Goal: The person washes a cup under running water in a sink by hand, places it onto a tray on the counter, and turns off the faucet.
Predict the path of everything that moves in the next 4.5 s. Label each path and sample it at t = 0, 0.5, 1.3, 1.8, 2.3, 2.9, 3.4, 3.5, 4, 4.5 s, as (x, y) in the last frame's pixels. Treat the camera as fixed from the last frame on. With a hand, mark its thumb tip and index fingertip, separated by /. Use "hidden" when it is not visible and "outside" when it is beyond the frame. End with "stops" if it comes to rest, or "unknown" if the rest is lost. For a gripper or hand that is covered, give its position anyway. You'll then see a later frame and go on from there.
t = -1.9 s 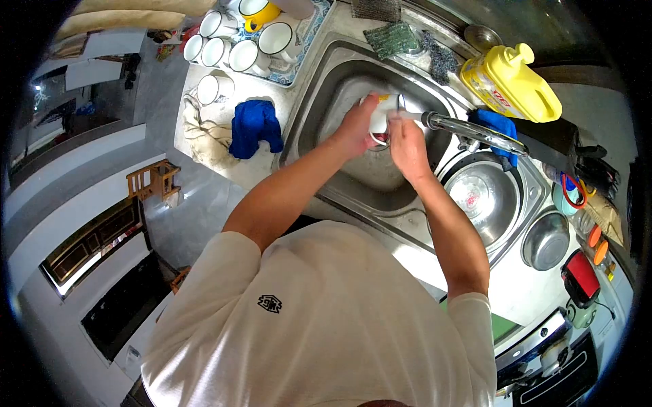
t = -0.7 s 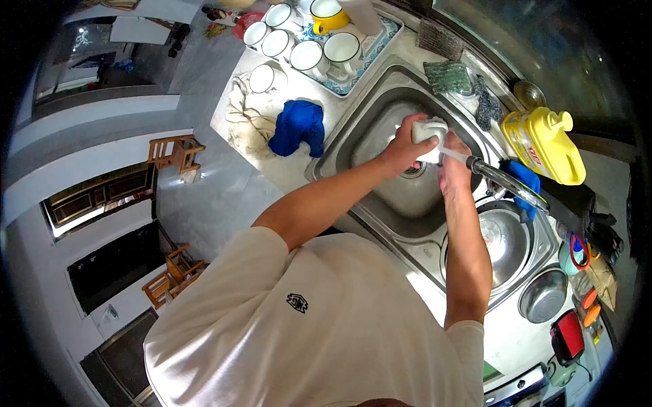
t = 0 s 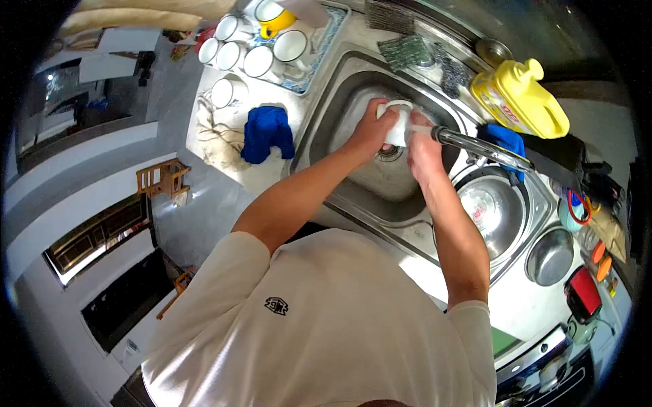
white enamel mug with blue rim: (397, 124) (392, 126) (395, 128) (393, 129) (386, 129) (361, 139) (362, 153) (367, 164) (353, 183) (315, 196)
left hand: (395, 109)/(391, 106) (387, 104)/(398, 118) (390, 107)/(402, 122) (390, 110)/(390, 112) (379, 115)/(385, 111) (367, 154)/(358, 146) (347, 176)/(341, 173) (343, 176)/(336, 175) (294, 188)/(296, 191) (240, 203)/(245, 211)
right hand: (416, 110)/(400, 117) (405, 139)/(406, 139) (404, 142)/(407, 137) (404, 122)/(401, 130) (402, 152)/(400, 145) (425, 154)/(418, 145) (446, 157)/(446, 145) (446, 158)/(447, 145) (451, 161)/(450, 147) (467, 164)/(467, 152)

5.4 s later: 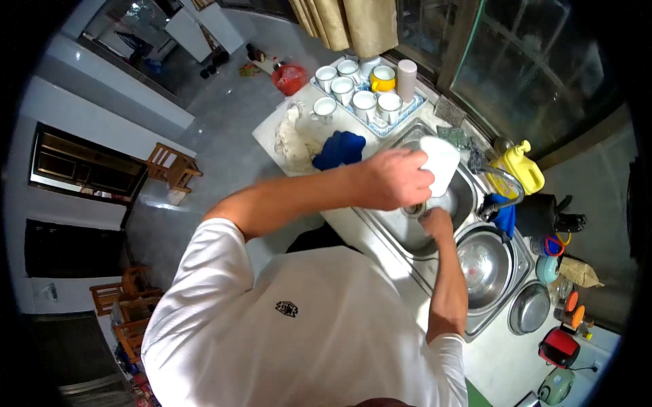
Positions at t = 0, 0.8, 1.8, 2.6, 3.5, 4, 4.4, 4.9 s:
white enamel mug with blue rim: (437, 166) (401, 154) (303, 105) (327, 54) (336, 61) stops
gold-beige curtain: (346, 22) (346, 22) (346, 22) (346, 22) (346, 22) (338, 20) (362, 34) (368, 38)
left hand: (413, 197)/(410, 194) (374, 174)/(384, 164) (293, 107)/(295, 111) (321, 55)/(321, 57) (330, 66)/(329, 67) (331, 65)/(328, 67) (330, 67)/(327, 67) (325, 66)/(324, 63)
right hand: (434, 203)/(436, 202) (394, 167)/(428, 141) (400, 172)/(405, 167) (384, 172)/(388, 173) (379, 122)/(382, 123) (352, 50)/(358, 42) (365, 64)/(377, 53) (366, 61)/(372, 46)

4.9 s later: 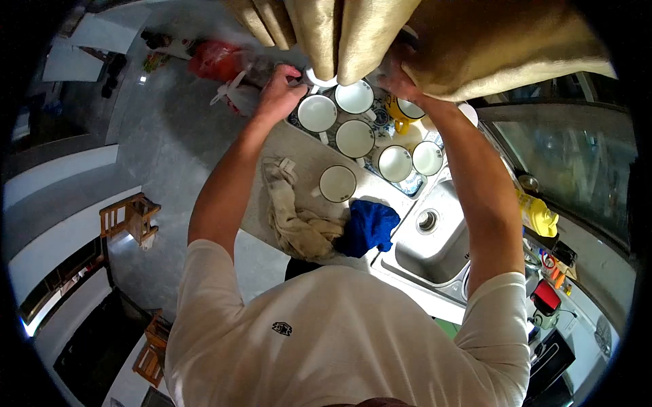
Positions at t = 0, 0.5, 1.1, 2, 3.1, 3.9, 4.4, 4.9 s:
white enamel mug with flower print: (382, 73) (398, 115) (444, 267) (474, 233) (482, 232) (472, 236) stops
gold-beige curtain: (392, 39) (414, 59) (543, 155) stops
left hand: (303, 86)/(294, 75) (309, 116)/(303, 93) (435, 278)/(434, 269) (471, 243)/(462, 242) (481, 242)/(473, 243) (476, 243)/(467, 244) (476, 239)/(466, 241) (485, 233)/(474, 233)
right hand: (381, 75)/(386, 43) (398, 126)/(419, 87) (440, 285)/(469, 253) (504, 250)/(504, 244) (487, 241)/(498, 229) (486, 238)/(484, 224) stops

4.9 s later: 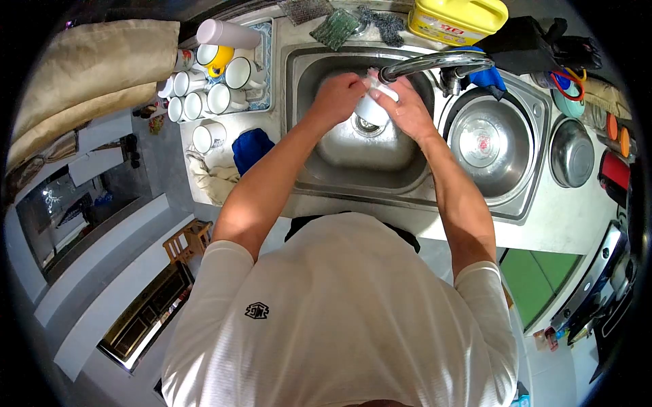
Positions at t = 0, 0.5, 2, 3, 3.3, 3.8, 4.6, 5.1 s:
white enamel mug with flower print: (375, 105) (376, 100) (377, 94) (367, 97) (368, 95) (364, 97) (367, 95) (378, 104)
left hand: (367, 82)/(360, 93) (367, 75)/(359, 90) (362, 85)/(366, 81) (357, 72)/(366, 82) (364, 76)/(369, 87) (353, 71)/(366, 87) (371, 104)/(361, 81) (383, 117)/(368, 85)
right hand: (372, 95)/(377, 75) (373, 80)/(375, 80) (389, 84)/(380, 80) (376, 88)/(372, 87) (375, 83)/(373, 88) (378, 102)/(383, 105) (381, 82)/(374, 88) (382, 81)/(373, 85)

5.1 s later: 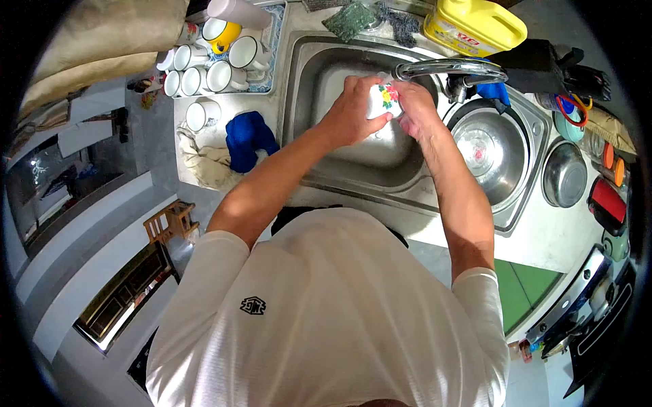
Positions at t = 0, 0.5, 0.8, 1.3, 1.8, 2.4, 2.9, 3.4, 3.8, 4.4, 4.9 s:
white enamel mug with flower print: (384, 101) (379, 94) (376, 93) (373, 91) (379, 91) (384, 90) (384, 90) (374, 90) (380, 92) (382, 88) (359, 94)
left hand: (388, 114)/(377, 80) (368, 67)/(377, 83) (390, 89)/(375, 69) (366, 65)/(376, 80) (380, 93)/(371, 70) (385, 88)/(373, 74) (378, 93)/(373, 75) (373, 111)/(368, 66) (387, 104)/(376, 71) (394, 104)/(377, 67) (362, 115)/(350, 71)
right hand: (390, 78)/(381, 81) (375, 89)/(375, 83) (399, 77)/(392, 78) (385, 87)/(380, 81) (391, 75)/(384, 77) (388, 70)/(380, 72) (402, 76)/(385, 71) (389, 79)/(381, 84) (391, 67)/(384, 73) (390, 76)/(386, 76) (382, 66)/(378, 73)

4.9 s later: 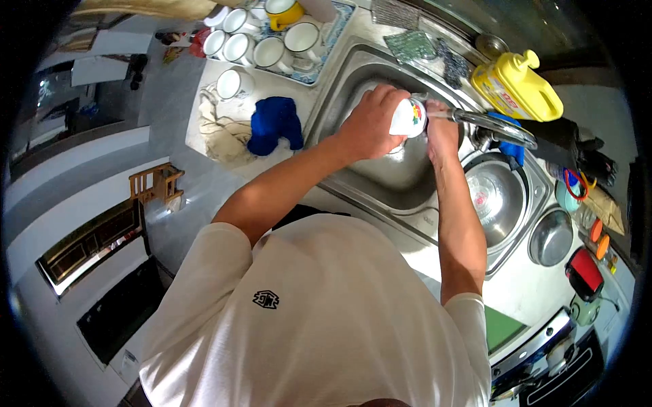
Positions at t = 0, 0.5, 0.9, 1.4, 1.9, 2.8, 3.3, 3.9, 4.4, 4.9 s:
white enamel mug with flower print: (407, 118) (368, 145) (363, 170) (362, 198) (336, 202) (353, 149) (261, 27) outside outside outside
left hand: (402, 138)/(408, 95) (361, 166)/(371, 118) (362, 196)/(355, 136) (354, 221)/(357, 172) (335, 226)/(342, 178) (357, 171)/(349, 122) (256, 27)/(257, 19) outside outside outside
right hand: (429, 99)/(422, 103) (433, 83)/(433, 106) (431, 114)/(428, 124) (465, 133)/(464, 128) (465, 142)/(464, 138) (403, 154)/(412, 145) (400, 166)/(397, 158) (381, 171)/(379, 165) (379, 170)/(377, 165) (373, 165)/(370, 160)

